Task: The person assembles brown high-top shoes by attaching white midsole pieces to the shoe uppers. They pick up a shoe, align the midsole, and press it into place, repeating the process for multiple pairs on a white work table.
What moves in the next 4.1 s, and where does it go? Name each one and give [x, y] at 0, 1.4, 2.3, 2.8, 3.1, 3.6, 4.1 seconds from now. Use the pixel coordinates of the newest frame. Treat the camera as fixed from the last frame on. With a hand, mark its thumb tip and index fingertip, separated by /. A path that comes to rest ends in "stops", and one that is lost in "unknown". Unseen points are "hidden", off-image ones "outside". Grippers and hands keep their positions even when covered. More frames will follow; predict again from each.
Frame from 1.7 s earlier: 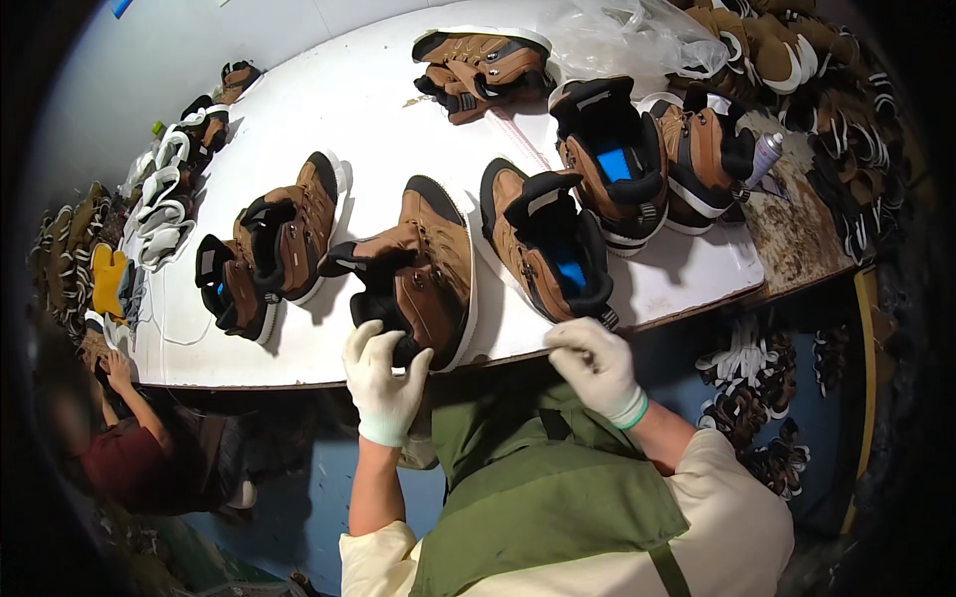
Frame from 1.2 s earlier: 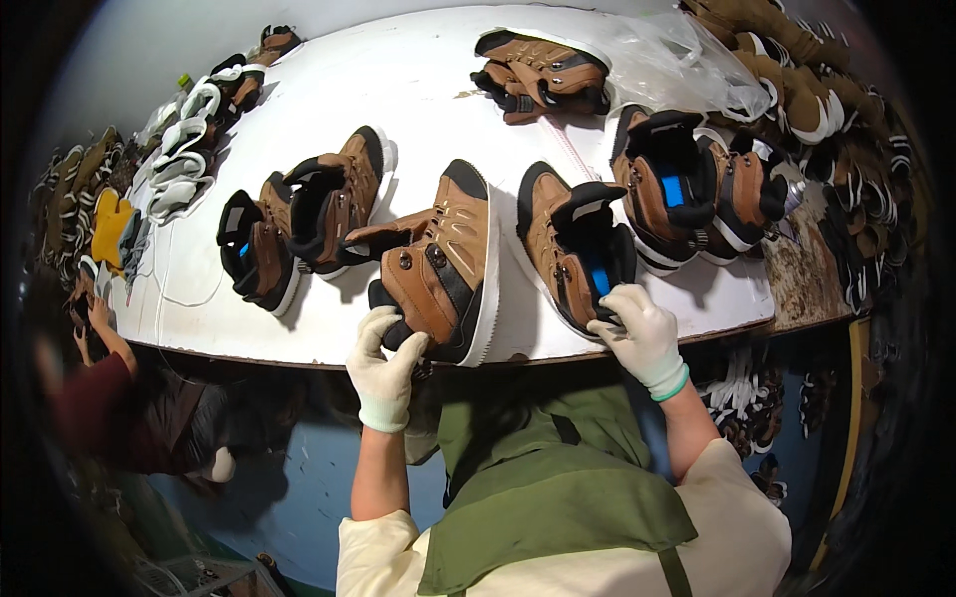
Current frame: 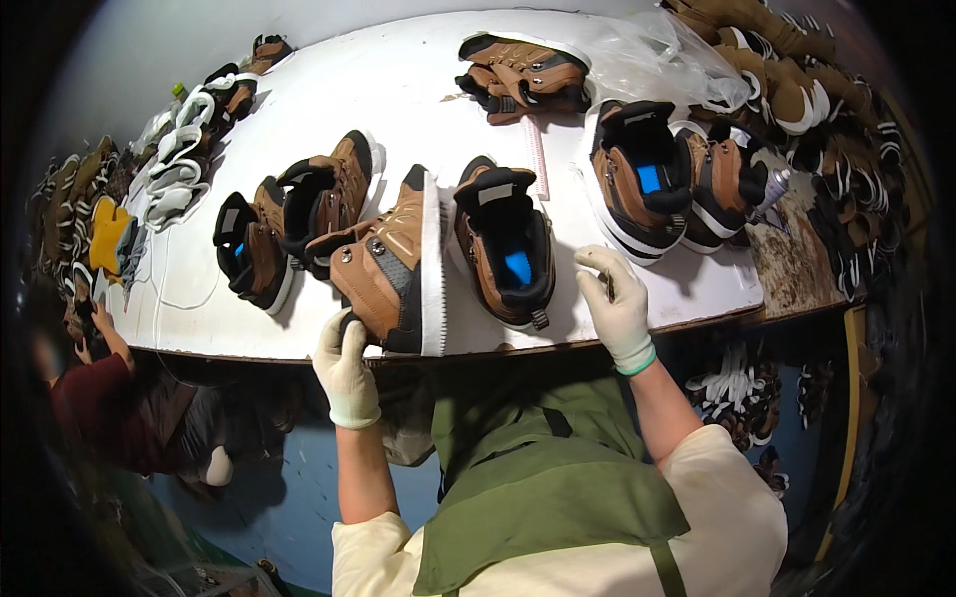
brown high-top shoe: [385, 269] [413, 274] [451, 208] [524, 226] [525, 232] stops
brown high-top shoe: [505, 246] [505, 246] [505, 246] [544, 312] [549, 302] [537, 303] [567, 335]
left hand: [355, 324]/[355, 308] [431, 351]/[404, 322] [401, 288]/[384, 270] [506, 285]/[497, 267] [493, 281]/[482, 269] [520, 309]/[511, 302] [512, 325]/[519, 283]
right hand: [583, 277]/[580, 260] [559, 215]/[557, 187] [492, 235]/[485, 203] [530, 234]/[516, 234] [540, 309]/[539, 282] [509, 348]/[528, 298] [538, 292]/[544, 237]

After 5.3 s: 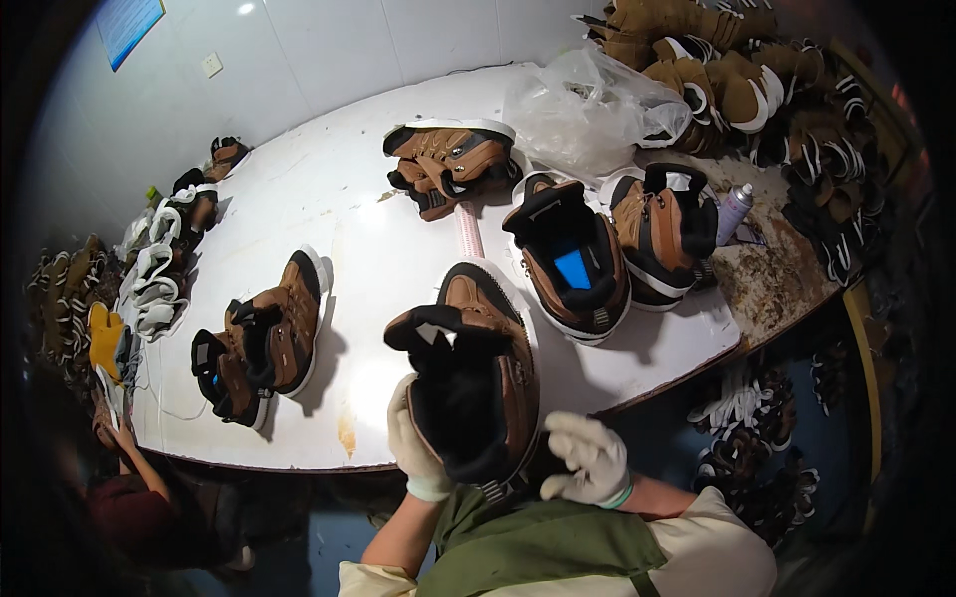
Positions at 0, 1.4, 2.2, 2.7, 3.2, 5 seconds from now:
brown high-top shoe: [471, 373] [476, 366] [506, 280] stops
brown high-top shoe: [505, 475] [462, 397] [520, 361] stops
brown shoe upper with white rim: [456, 151] [456, 151] [456, 151] [458, 152] [373, 172] [335, 458]
pink and white label strip: [469, 233] [393, 265] [378, 287] stops
left hand: [411, 406]/[418, 379] [427, 302]/[423, 289] [480, 303]/[481, 284] [459, 194]/[431, 178] [316, 194]/[313, 185] [289, 466]/[289, 456]
right hand: [533, 489]/[549, 431] [514, 504]/[501, 485] [538, 412]/[527, 396] [533, 430]/[524, 413] [527, 425]/[519, 412] [413, 397]/[412, 402]

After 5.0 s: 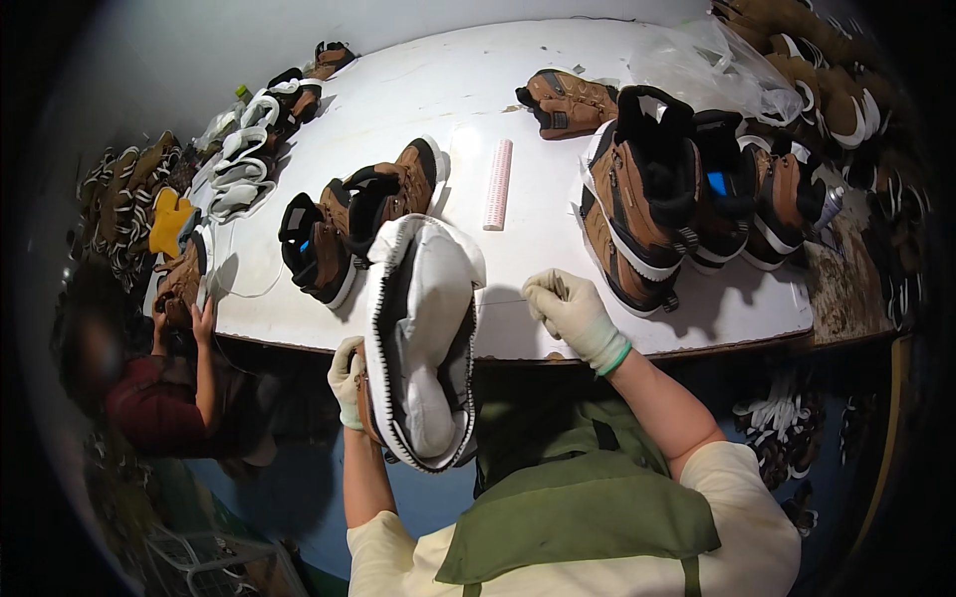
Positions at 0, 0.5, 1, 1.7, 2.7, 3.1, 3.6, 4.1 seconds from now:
brown shoe upper with white rim: [421, 343] [414, 341] [444, 315] [436, 316] [447, 327] [453, 321] [462, 308] [457, 312]
right hand: [529, 288]/[524, 294] [473, 314]/[470, 318] [492, 317]/[493, 315] [512, 280]/[511, 265] [502, 294]/[502, 297] [504, 287]/[504, 289] [519, 289]/[503, 289] [448, 318]/[441, 307]

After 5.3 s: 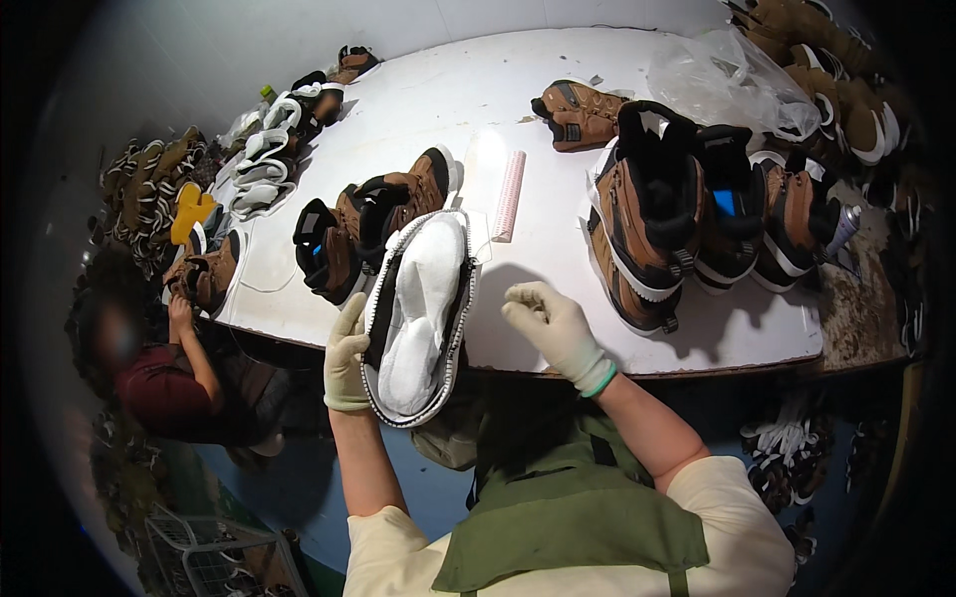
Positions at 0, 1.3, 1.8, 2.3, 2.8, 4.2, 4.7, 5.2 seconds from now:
brown shoe upper with white rim: [423, 316] [445, 314] [445, 313] [450, 320] [448, 311] [458, 316] [463, 311] [471, 316]
small pink-handled thread snips: hidden hidden hidden hidden [541, 310] [492, 251] [513, 253] [522, 289]
left hand: [361, 340]/[367, 293] [387, 334]/[398, 293] [403, 315]/[392, 271] [480, 268]/[479, 255] [455, 253]/[455, 247] [471, 259]/[469, 254] [480, 275]/[480, 275] [375, 401]/[364, 402]
right hand: [502, 312]/[507, 294] [512, 261]/[508, 260] [488, 254]/[481, 255] [483, 260]/[478, 259] [540, 253]/[522, 263] [488, 275]/[499, 263] [502, 264]/[516, 250] [502, 304]/[506, 274]

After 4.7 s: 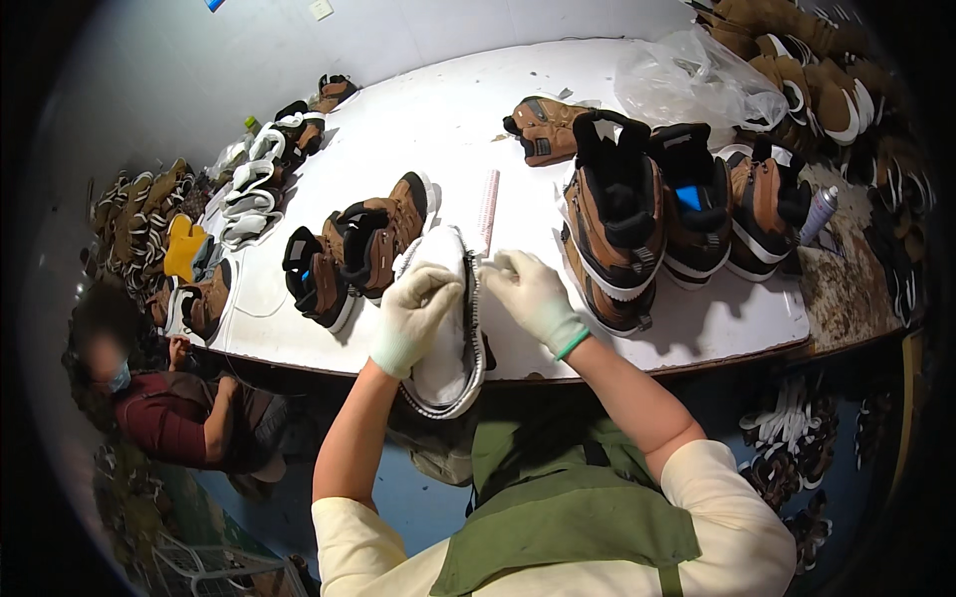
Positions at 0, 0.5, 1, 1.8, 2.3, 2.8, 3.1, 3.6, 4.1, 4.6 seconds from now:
brown shoe upper with white rim: [445, 324] [456, 330] [451, 335] [440, 339] [447, 335] [446, 337] [442, 335] [462, 346] [472, 410] [472, 403]
small pink-handled thread snips: [490, 266] [503, 300] [499, 311] [493, 316] [413, 324] [410, 328] [406, 328] [411, 334] hidden hidden
left hand: [458, 288]/[458, 288] [368, 415]/[358, 417] [402, 314]/[400, 298] [402, 341]/[398, 337] [396, 337]/[396, 335] [390, 322]/[395, 325] [391, 323]/[395, 331] [372, 257]/[378, 260] [503, 274]/[503, 267] [441, 219]/[442, 211]
right hand: [479, 277]/[494, 263] [484, 315]/[486, 287] [478, 322]/[483, 290] [470, 324]/[489, 282] [419, 336]/[423, 314] [413, 343]/[421, 324] [413, 340]/[423, 327] [417, 344]/[427, 328] [457, 391]/[450, 373] [469, 454]/[480, 422]

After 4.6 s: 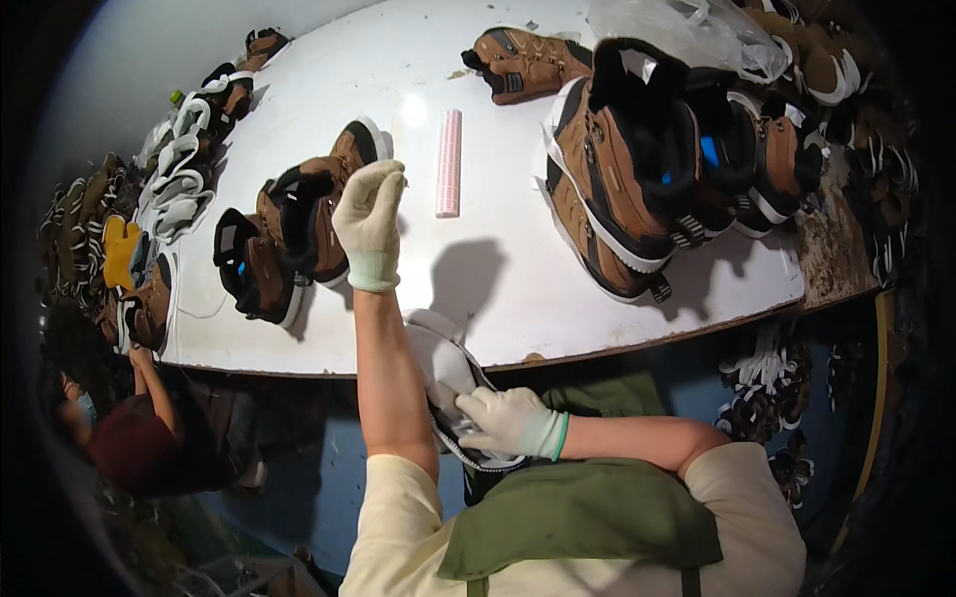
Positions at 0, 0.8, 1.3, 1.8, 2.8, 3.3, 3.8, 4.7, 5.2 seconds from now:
brown shoe upper with white rim: [456, 391] [461, 398] [469, 359] [442, 291] [447, 289] [430, 290] [427, 291] [437, 326] [460, 318]
small pink-handled thread snips: hidden hidden hidden hidden [511, 445] [488, 257] [490, 253] [485, 318] [535, 303]
left hand: [397, 180]/[397, 170] [415, 175]/[413, 169] [561, 36]/[555, 26] [528, 237]/[534, 228] [500, 240]/[489, 240] [485, 234]/[474, 235] [496, 238]/[485, 238] [409, 482]/[378, 451] [453, 395]/[429, 374]
right hand: [463, 449]/[468, 411] [471, 433]/[489, 415] [487, 382]/[484, 373] [446, 327]/[462, 327] [506, 452]/[495, 462] [483, 265]/[490, 252] [481, 254]/[484, 250] [453, 329]/[471, 317] [510, 321]/[512, 314]

